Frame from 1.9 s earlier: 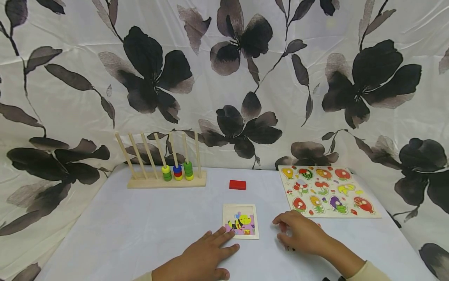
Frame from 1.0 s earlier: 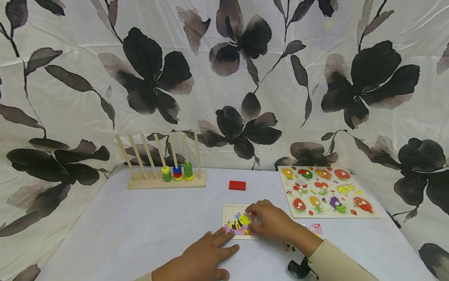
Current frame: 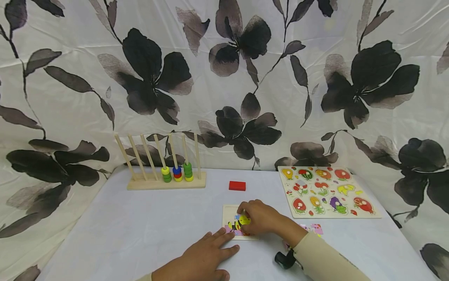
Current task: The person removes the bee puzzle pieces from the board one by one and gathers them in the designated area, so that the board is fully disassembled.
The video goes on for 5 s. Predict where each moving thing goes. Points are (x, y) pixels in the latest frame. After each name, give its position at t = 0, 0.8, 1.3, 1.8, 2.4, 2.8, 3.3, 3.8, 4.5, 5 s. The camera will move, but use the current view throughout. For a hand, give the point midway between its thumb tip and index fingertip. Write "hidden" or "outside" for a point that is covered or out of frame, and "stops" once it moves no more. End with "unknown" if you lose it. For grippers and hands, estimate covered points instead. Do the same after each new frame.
blue-winged striped bee puzzle piece: (240, 220) (239, 219) (241, 218) (254, 221) (278, 225) (290, 230) (300, 238) (305, 245) stops
right hand: (234, 221) (232, 219) (235, 218) (250, 220) (273, 224) (284, 229) (295, 238) (300, 246) (301, 248) (300, 243)

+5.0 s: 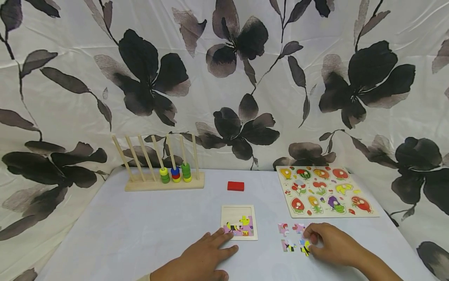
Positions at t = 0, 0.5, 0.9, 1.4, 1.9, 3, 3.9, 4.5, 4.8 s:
yellow bee face puzzle piece: (246, 221) (246, 221) (246, 221) (246, 221) (247, 221) (246, 220) (260, 225) (278, 227) (288, 229)
right hand: (298, 243) (274, 228) (258, 223) (247, 220) (243, 222) (242, 222) (255, 225) (272, 229) (283, 231)

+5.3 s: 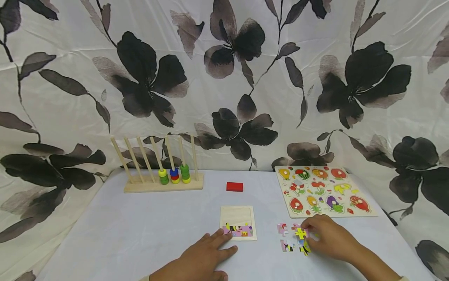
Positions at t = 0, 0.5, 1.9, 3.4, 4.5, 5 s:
yellow bee face puzzle piece: (302, 233) (313, 238) (318, 247) (321, 245) stops
right hand: (296, 234) (307, 239) (310, 243) (226, 226) stops

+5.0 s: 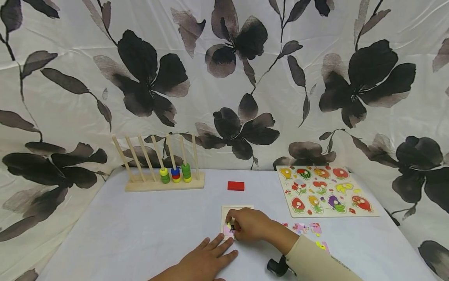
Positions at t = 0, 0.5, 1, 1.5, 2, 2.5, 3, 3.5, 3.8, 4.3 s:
pink corner puzzle piece with bee tail: (229, 229) (229, 229) (229, 228) (229, 229) (233, 225) (254, 221) (273, 224) (285, 238) (290, 248) (292, 262)
right hand: (226, 227) (225, 227) (225, 227) (224, 228) (229, 222) (248, 218) (266, 223) (278, 236) (283, 247) (290, 266)

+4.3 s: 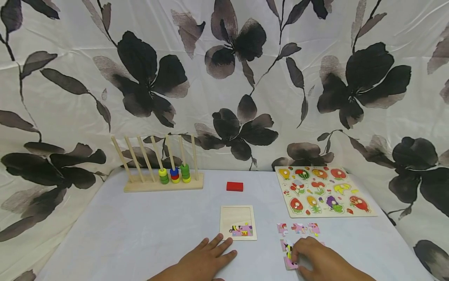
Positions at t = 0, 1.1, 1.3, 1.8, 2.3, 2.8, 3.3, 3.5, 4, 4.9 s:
right hand: (288, 266) (280, 256) (270, 245) (248, 233) (236, 228) (235, 229) (235, 229) (235, 229) (235, 229) (239, 235)

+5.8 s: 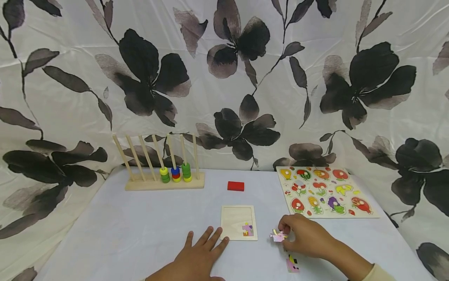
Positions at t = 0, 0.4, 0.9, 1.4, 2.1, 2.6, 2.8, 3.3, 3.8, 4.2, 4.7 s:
pink edge puzzle piece with bee stripes: (278, 236) (288, 241) (302, 250) (310, 262) (310, 265) (308, 266) (308, 266) (308, 266) (308, 266) hidden hidden
right hand: (274, 238) (284, 243) (298, 251) (305, 263) (306, 267) (296, 256) (284, 247) (258, 230) (244, 228) (240, 230) (240, 231)

